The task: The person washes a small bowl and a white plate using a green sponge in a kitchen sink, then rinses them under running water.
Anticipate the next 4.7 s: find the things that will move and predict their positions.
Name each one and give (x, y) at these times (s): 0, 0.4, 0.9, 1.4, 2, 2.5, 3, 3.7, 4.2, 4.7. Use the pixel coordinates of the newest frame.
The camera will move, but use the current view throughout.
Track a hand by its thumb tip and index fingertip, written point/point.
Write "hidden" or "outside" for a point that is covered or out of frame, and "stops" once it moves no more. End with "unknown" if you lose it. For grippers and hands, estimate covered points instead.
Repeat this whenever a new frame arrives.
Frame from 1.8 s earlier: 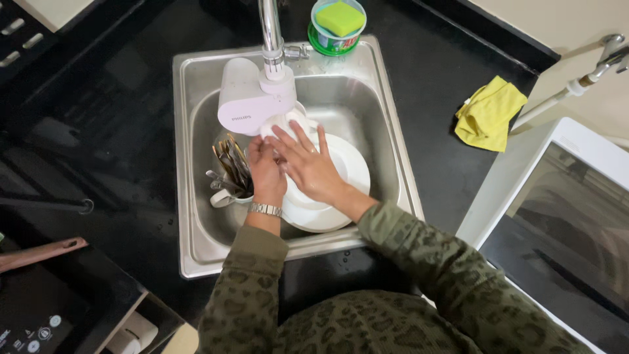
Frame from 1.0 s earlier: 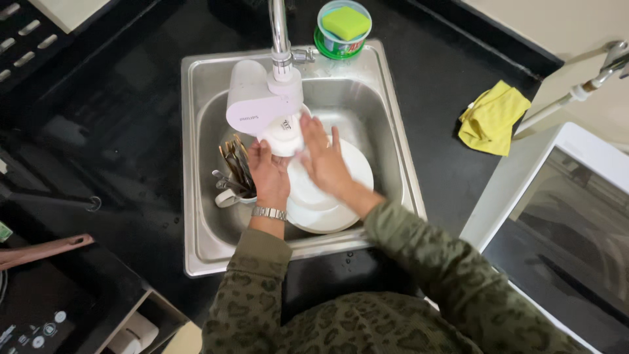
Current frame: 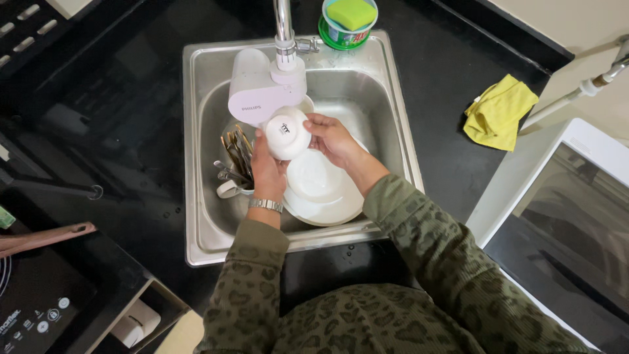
small white bowl: (288, 133) (297, 129) (287, 131) (321, 149) (412, 93) (420, 97) stops
yellow cloth: (499, 113) (499, 113) (499, 113) (499, 113) (499, 113) (499, 113) (499, 96) (486, 68) stops
left hand: (257, 128)/(269, 127) (278, 121)/(272, 119) (282, 127)/(273, 125) (302, 162)/(289, 154) (312, 177)/(310, 169) (311, 184)/(312, 174) (309, 181)/(312, 170) (300, 180)/(302, 172) (294, 183)/(295, 173) (290, 91)/(296, 88)
right hand: (304, 122)/(298, 119) (304, 107)/(298, 103) (289, 133)/(275, 114) (329, 144)/(329, 141) (413, 110)/(407, 102) (410, 121)/(410, 111) (484, 109)/(490, 103) (302, 102)/(294, 100) (312, 149)/(305, 142) (349, 169)/(355, 150)

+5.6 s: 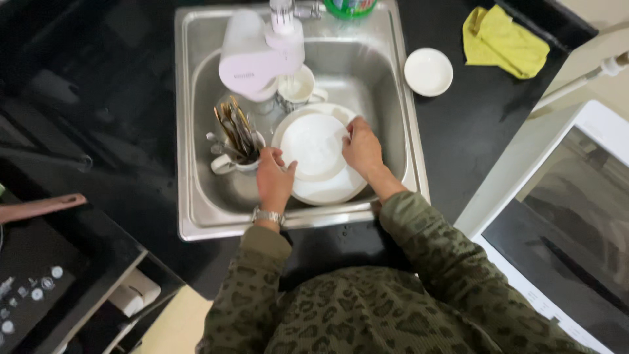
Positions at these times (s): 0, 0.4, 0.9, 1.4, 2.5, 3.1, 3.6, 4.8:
small white plate: (314, 147) (318, 147) (319, 144) (331, 135) (294, 110) (295, 111) stops
left hand: (296, 165)/(279, 155) (292, 162)/(279, 153) (290, 158)/(283, 147) (301, 151)/(292, 140) (282, 137)/(269, 124) (288, 137)/(259, 120) (289, 138)/(269, 120) (290, 139)/(270, 123)
right hand: (346, 138)/(350, 130) (349, 143)/(355, 136) (351, 143)/(356, 136) (364, 133)/(370, 114) (320, 101)/(321, 86) (305, 141)/(273, 132) (285, 86)/(276, 84) (286, 118)/(270, 117)

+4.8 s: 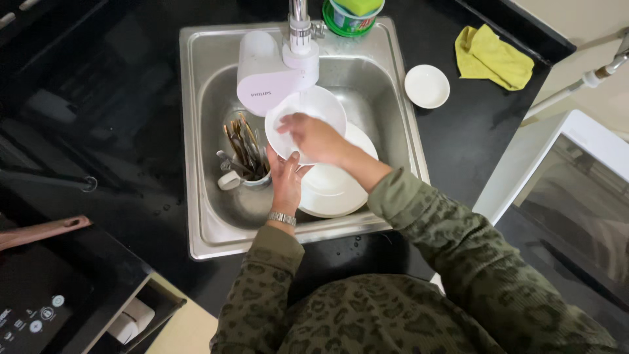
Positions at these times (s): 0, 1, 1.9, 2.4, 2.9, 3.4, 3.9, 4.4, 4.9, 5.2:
right hand: (294, 132)/(278, 131) (318, 127)/(310, 117) (326, 139)/(327, 132) (323, 123)/(319, 117) (320, 106)/(308, 94) (312, 142)/(305, 143) (317, 153)/(317, 151) (322, 156)/(323, 155) (325, 144)/(323, 143) (304, 162)/(296, 154)

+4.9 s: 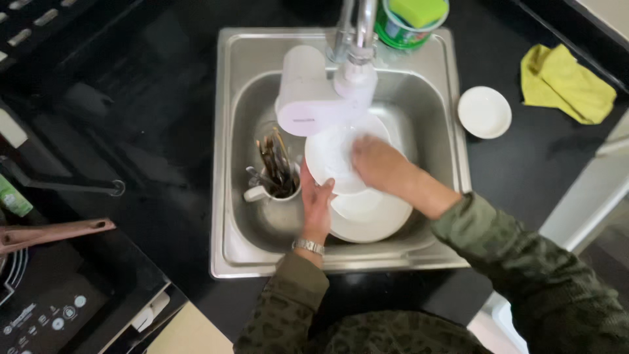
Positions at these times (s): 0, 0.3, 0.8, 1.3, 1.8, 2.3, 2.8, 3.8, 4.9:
small white plate: (348, 152) (342, 147) (343, 147) (349, 147) (348, 150) (345, 151) (348, 154) (343, 149) (336, 148)
left hand: (333, 179)/(305, 154) (327, 176)/(302, 153) (326, 175)/(306, 152) (326, 173)/(311, 153) (328, 171)/(309, 151) (321, 169)/(310, 151) (320, 170)/(310, 153) (325, 173)/(304, 150) (314, 169)/(295, 150)
right hand: (359, 164)/(357, 163) (336, 184)/(328, 175) (335, 191)/(327, 179) (331, 186)/(319, 168) (349, 156)/(347, 134) (351, 147)/(353, 144) (323, 148)/(319, 153) (333, 180)/(332, 179) (343, 196)/(355, 172)

